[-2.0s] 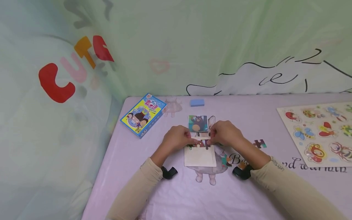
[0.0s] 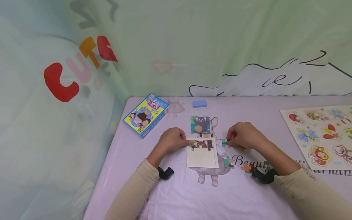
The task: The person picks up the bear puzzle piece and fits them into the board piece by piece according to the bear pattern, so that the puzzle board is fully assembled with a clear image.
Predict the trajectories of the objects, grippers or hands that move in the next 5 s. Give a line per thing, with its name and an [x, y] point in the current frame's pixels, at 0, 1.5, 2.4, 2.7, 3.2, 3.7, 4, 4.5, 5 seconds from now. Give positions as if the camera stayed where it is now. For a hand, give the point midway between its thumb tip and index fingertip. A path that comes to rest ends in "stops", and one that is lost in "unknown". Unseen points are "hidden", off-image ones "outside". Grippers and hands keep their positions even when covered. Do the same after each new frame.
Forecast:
green and teal puzzle piece: [225, 144] [218, 143] [203, 153] [201, 154] [196, 154] [193, 152] stops
right hand: [236, 143] [228, 143] [213, 152] [211, 152] [208, 152] stops

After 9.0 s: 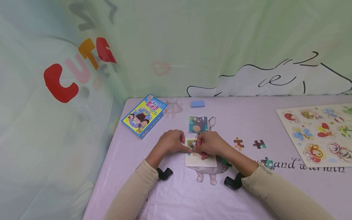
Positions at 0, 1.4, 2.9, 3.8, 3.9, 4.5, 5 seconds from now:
orange and brown puzzle piece: [239, 144] [239, 144] [238, 145] [223, 144] [221, 142] [209, 149] [204, 153]
right hand: [204, 149] [230, 134] [244, 142] [230, 138] [229, 138] [217, 144] [212, 148]

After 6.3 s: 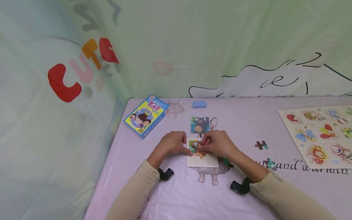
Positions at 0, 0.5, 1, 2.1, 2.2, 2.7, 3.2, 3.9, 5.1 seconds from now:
left hand: [196, 149] [198, 148] [202, 147] stops
right hand: [210, 147] [212, 144] [213, 149] [212, 149] [212, 149] [213, 147] [216, 144] [258, 139] [269, 145]

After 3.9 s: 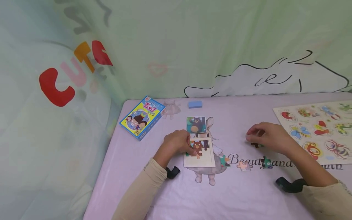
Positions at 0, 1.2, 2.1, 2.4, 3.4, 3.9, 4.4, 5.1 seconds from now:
dark brown and teal puzzle piece: [256, 144] [257, 143] [249, 145] [242, 145] [215, 148] [207, 150] stops
right hand: [254, 137] [265, 143] [258, 143] [251, 143] [225, 145] [217, 147] [215, 149] [218, 146]

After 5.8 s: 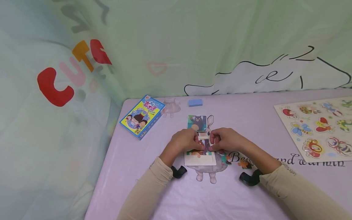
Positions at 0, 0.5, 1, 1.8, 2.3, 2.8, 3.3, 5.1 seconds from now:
left hand: [208, 147] [208, 147] [207, 148] [207, 149] [194, 146] stops
right hand: [219, 146] [219, 146] [219, 147] [219, 148] [219, 147] [219, 147] [225, 150] [234, 159]

